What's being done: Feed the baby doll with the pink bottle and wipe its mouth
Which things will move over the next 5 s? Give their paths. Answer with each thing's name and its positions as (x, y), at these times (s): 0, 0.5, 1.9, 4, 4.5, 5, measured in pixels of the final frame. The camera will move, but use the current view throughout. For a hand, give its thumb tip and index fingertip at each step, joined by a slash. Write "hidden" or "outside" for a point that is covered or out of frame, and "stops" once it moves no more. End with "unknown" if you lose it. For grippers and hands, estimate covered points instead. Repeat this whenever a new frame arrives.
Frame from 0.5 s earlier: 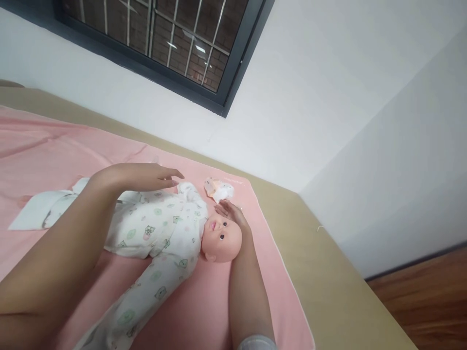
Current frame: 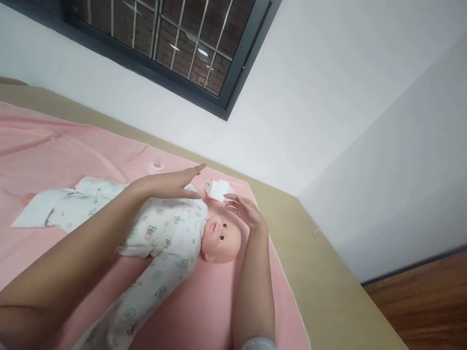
white wipe: (219, 190) (204, 199) (207, 221) (212, 217) (213, 217) (205, 218)
left hand: (201, 197)/(203, 165) (210, 206)/(214, 193) (207, 225)/(208, 225) (214, 221)/(218, 226) (215, 219)/(216, 223) (209, 218)/(213, 226)
right hand: (237, 197)/(227, 198) (225, 207)/(212, 201) (219, 208)/(216, 202) stops

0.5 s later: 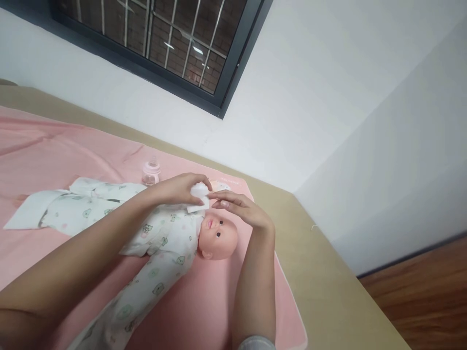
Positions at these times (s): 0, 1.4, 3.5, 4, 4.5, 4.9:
white wipe: (200, 196) (203, 218) (209, 215) (209, 215) (201, 216) (202, 222)
left hand: (205, 203)/(210, 191) (203, 223)/(205, 222) (210, 218)/(215, 223) (211, 216)/(212, 221) (205, 216)/(209, 223) (202, 223)/(207, 227)

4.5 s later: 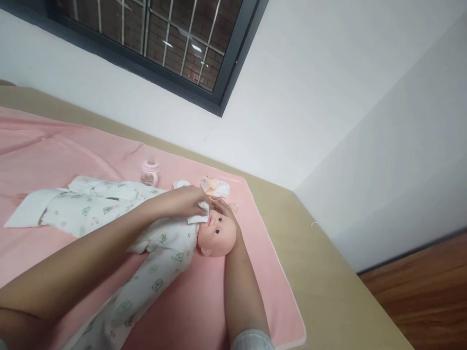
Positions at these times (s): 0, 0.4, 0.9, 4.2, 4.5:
white wipe: (200, 213) (201, 219) (203, 220) (204, 205) (197, 194)
left hand: (203, 213)/(208, 220) (201, 220)/(206, 224) (201, 220)/(204, 225) (210, 202)/(212, 204) (207, 191)/(204, 195)

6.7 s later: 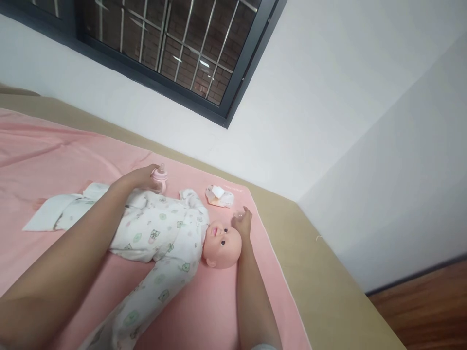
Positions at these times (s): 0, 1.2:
pink baby bottle: (158, 180) (164, 170)
left hand: (159, 188)/(162, 173) (167, 175)/(166, 161)

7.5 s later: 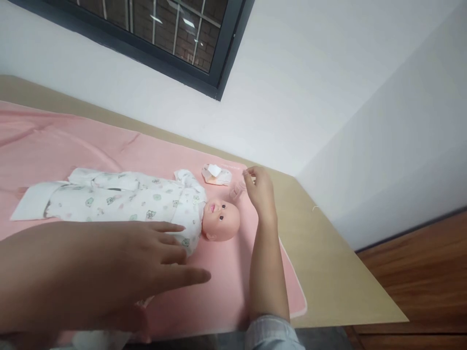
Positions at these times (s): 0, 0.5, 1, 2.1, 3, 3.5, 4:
pink baby bottle: (236, 190) (236, 190) (236, 190) (196, 160) (153, 160) (153, 160) hidden
clear bottle cap: (250, 179) (245, 181) (249, 172) (254, 160) (237, 195) stops
right hand: (245, 172)/(243, 176) (239, 185)/(251, 171) (241, 175)/(256, 161) (241, 163)/(270, 146) (234, 200)/(242, 186) (233, 198)/(243, 186) (236, 193)/(243, 186)

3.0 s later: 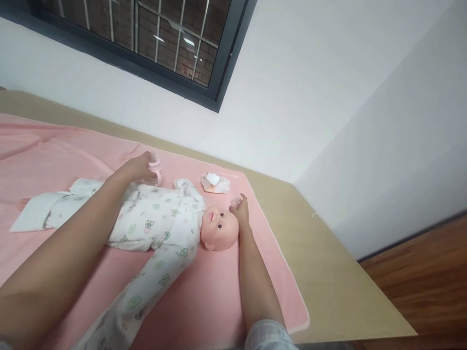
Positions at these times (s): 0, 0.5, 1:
left hand: (161, 174)/(151, 162) (158, 175)/(154, 166) (179, 171)/(174, 149)

